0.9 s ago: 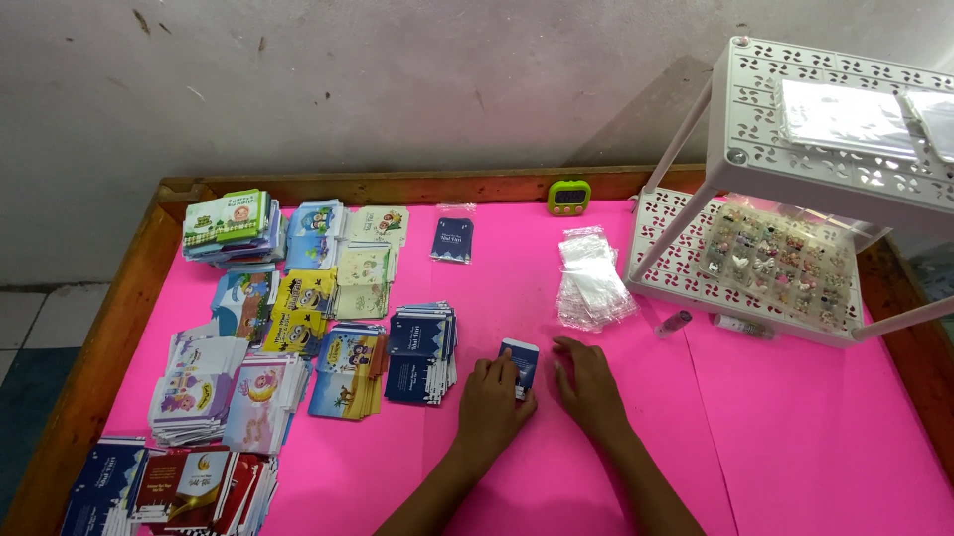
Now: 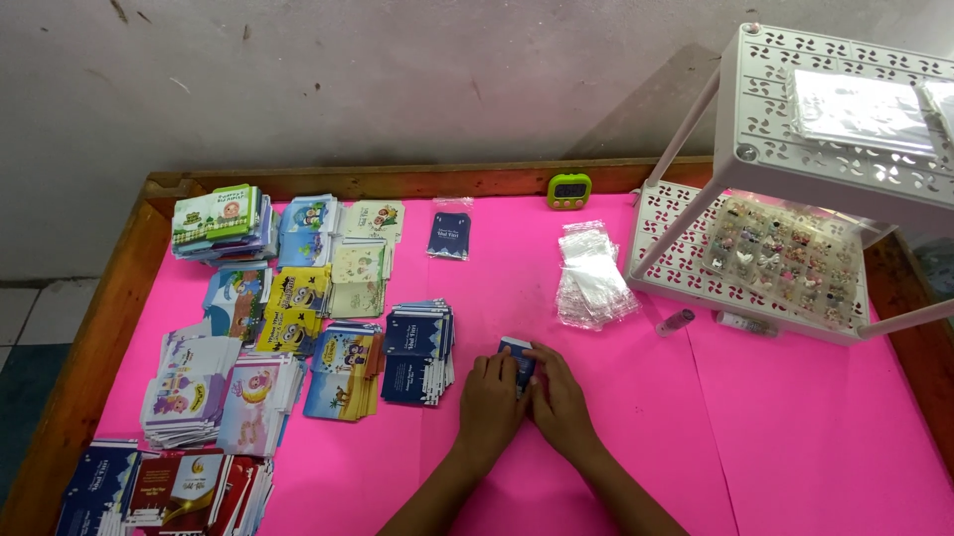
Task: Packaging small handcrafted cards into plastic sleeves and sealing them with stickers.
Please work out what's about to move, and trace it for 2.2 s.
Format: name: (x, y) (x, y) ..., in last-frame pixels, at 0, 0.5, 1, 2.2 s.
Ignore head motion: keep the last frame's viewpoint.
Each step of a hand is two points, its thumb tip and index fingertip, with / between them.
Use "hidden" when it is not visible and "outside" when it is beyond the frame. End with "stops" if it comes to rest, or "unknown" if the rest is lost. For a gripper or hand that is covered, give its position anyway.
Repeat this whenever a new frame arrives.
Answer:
small stack of navy blue cards: (516, 365) (516, 365) (516, 370) (612, 337)
left hand: (529, 381)/(514, 358) (533, 381)/(516, 360) (519, 384)/(516, 354) (557, 350)/(556, 342)
right hand: (534, 384)/(526, 353) (557, 375)/(554, 351) (544, 376)/(541, 348) (623, 345)/(617, 338)

